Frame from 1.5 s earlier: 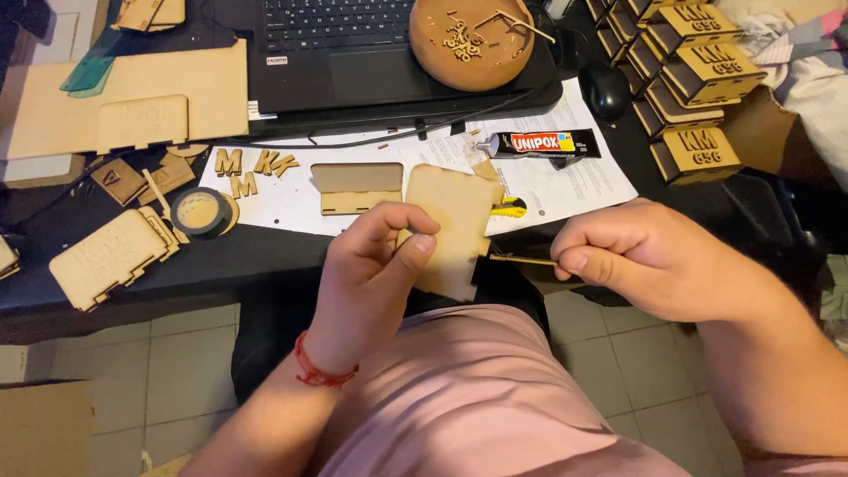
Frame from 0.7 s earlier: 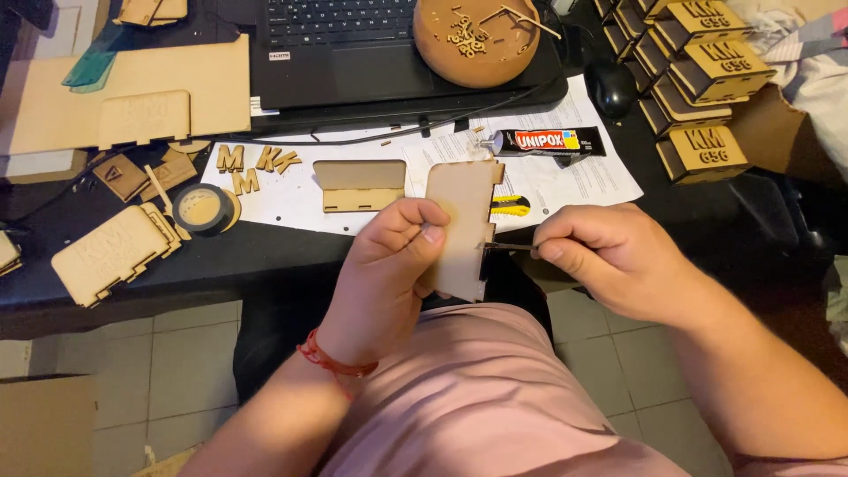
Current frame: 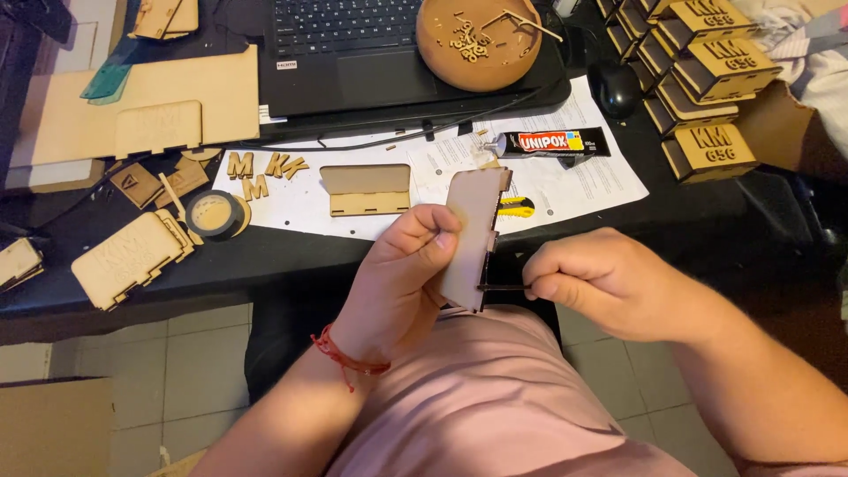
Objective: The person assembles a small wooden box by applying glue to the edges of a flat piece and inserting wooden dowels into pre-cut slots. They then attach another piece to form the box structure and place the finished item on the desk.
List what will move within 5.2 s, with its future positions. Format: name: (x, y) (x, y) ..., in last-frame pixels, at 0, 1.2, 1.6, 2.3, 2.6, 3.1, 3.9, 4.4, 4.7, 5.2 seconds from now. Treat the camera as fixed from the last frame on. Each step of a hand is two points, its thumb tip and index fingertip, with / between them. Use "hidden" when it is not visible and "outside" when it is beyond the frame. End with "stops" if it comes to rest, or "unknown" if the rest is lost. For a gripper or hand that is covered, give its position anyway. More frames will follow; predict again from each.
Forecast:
wooden panel engraved with 33 and a QR code: (470, 238) (458, 243) (412, 192) (412, 179) (419, 185) (444, 252) (429, 226) stops
thin dark-edged wooden glue stick: (513, 288) (508, 280) (557, 245) (516, 246) (527, 221) (660, 170) (558, 253) (548, 253) (545, 244) (537, 251)
left hand: (451, 239)/(452, 230) (450, 242)/(442, 244) (400, 224)/(408, 198) (402, 211)/(409, 185) (407, 214)/(413, 189) (421, 279)/(433, 279) (400, 237)/(417, 250) (397, 237)/(414, 253) stops
right hand: (540, 286)/(535, 295) (533, 272)/(524, 283) (589, 258)/(584, 260) (554, 252)/(546, 249) (565, 230)/(563, 223) (672, 201)/(653, 203) (595, 254)/(584, 249) (587, 248)/(576, 244) (588, 241)/(573, 233) (569, 241)/(551, 236)

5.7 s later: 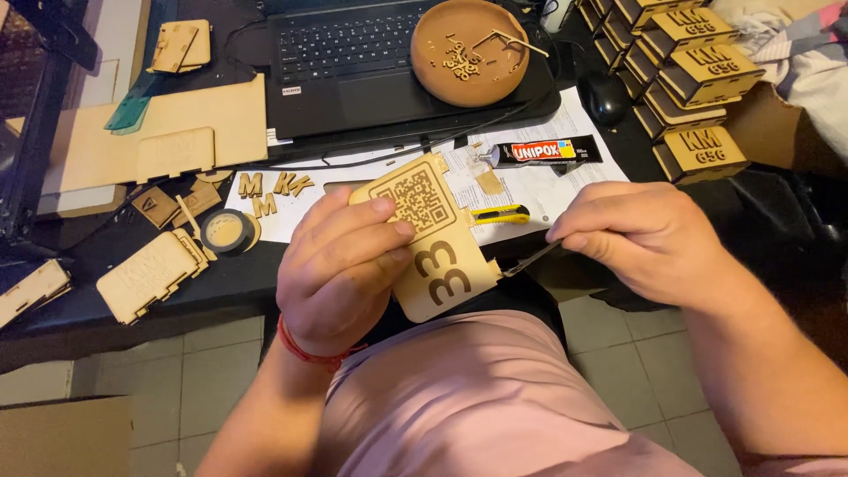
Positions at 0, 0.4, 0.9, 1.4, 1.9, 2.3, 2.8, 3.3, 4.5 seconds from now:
wooden panel engraved with 33 and a QR code: (423, 237) (408, 238) (252, 248) (235, 255) (337, 222) (373, 201) (369, 209) stops
slotted wooden base with upright side panel: (342, 187) (342, 187) (342, 187) (342, 187) (342, 187) (342, 187) (342, 187) (342, 187) (300, 163)
thin dark-edged wooden glue stick: (537, 256) (567, 182) (533, 176) (503, 185) (507, 178) stops
left hand: (397, 248)/(406, 259) (376, 248)/(389, 259) (232, 247)/(224, 251) (199, 285)/(206, 256) (282, 245)/(296, 244) (337, 204)/(365, 187) (335, 210)/(331, 209) (327, 212)/(329, 212) (343, 214)/(330, 222)
right hand: (569, 242)/(553, 238) (575, 186)/(570, 186) (545, 182)/(542, 176) (520, 188)/(515, 185) (503, 168)/(503, 152) (401, 199)/(390, 190) (401, 205)/(397, 196) (399, 205)/(398, 197) (399, 211)/(400, 203)

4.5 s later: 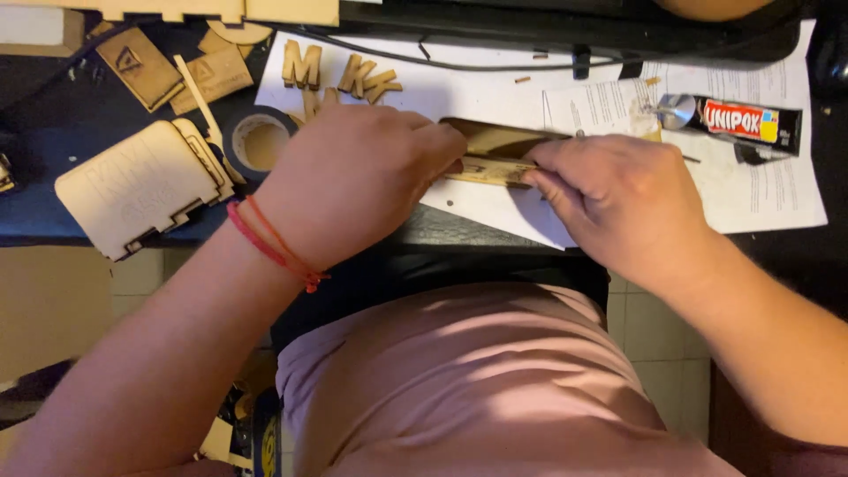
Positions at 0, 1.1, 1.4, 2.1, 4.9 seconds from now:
wooden panel engraved with 33 and a QR code: (490, 168) (493, 174) (482, 171) (480, 168) (478, 153)
slotted wooden base with upright side panel: (501, 140) (503, 137) (499, 140) (491, 139) (484, 121)
left hand: (445, 161)/(423, 169) (417, 159)/(430, 170) (452, 156)/(422, 167) (445, 155)/(438, 152) (294, 428)/(300, 422)
right hand: (528, 176)/(533, 163) (526, 179)/(529, 164) (524, 182)/(528, 159) (578, 136)/(538, 127) unknown

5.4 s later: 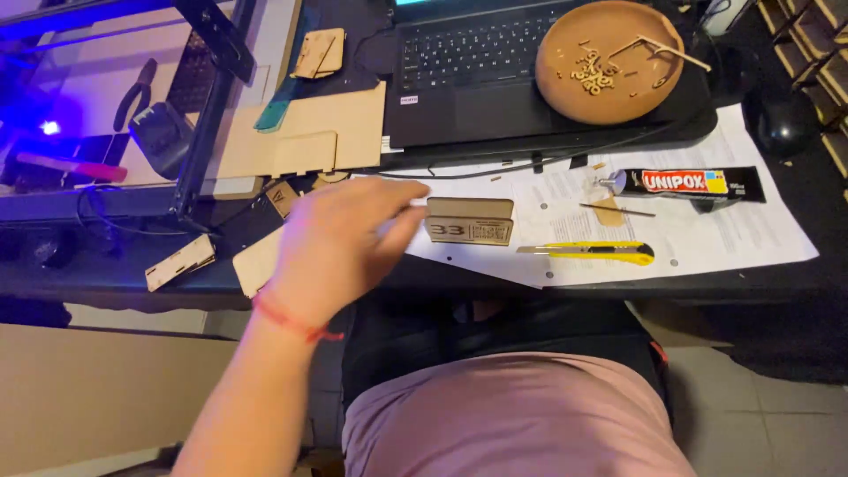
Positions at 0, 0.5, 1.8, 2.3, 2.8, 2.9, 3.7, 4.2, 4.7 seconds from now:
wooden panel engraved with 33 and a QR code: (469, 231) (464, 224) (490, 246) (513, 279) (513, 270) (510, 256) (545, 347) (544, 341) (399, 316)
slotted wooden base with upright side panel: (469, 209) (472, 202) (501, 179) (515, 216) (486, 206) (471, 201) (449, 330) (449, 330) (408, 359)
left hand: (419, 210)/(417, 205) (453, 217)/(447, 208) (453, 254)/(451, 263) (477, 301)/(468, 319) (485, 319)/(469, 338) (490, 306)/(479, 324) (524, 447)/(502, 295) (521, 417)/(496, 288) (378, 347)/(338, 275)

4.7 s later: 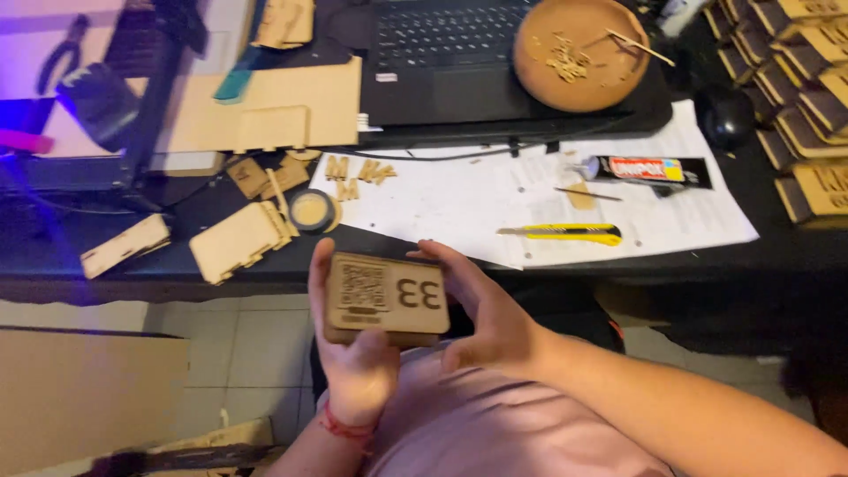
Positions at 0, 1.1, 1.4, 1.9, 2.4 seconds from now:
wooden panel engraved with 33 and a QR code: (387, 295) (380, 296) (408, 300) (418, 299) (421, 297)
slotted wooden base with upright side panel: (398, 338) (342, 288) (376, 283) (384, 282) (388, 281)
small thin wooden sliver: hidden hidden (428, 234) (408, 228) (423, 236)
left hand: (378, 321)/(327, 249) (346, 305)/(370, 232) (385, 313)/(388, 234) (398, 314)/(404, 230) (401, 311)/(405, 230)
right hand: (454, 359)/(425, 246) (460, 199)/(456, 200) (438, 237)/(429, 227) (426, 222)/(429, 224) (432, 233)/(431, 230)

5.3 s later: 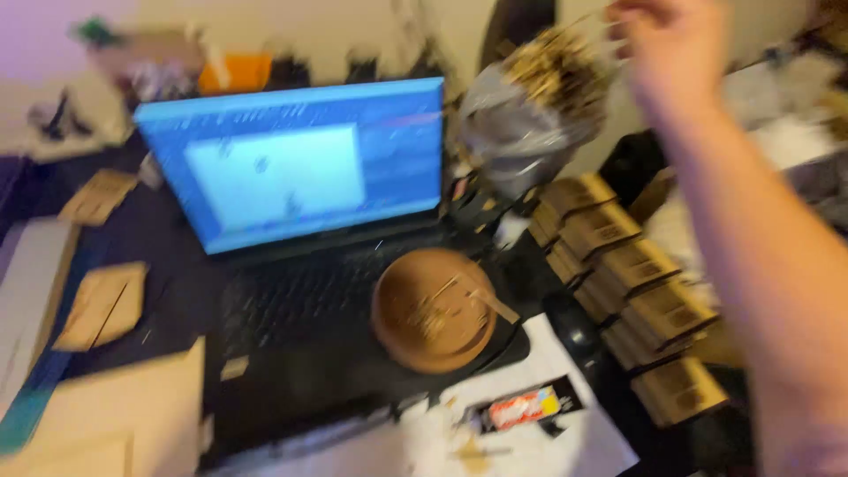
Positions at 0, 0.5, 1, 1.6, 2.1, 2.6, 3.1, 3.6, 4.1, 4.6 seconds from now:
right hand: (624, 18)/(619, 8) outside/(346, 459) outside outside outside outside outside/(334, 471) outside outside outside

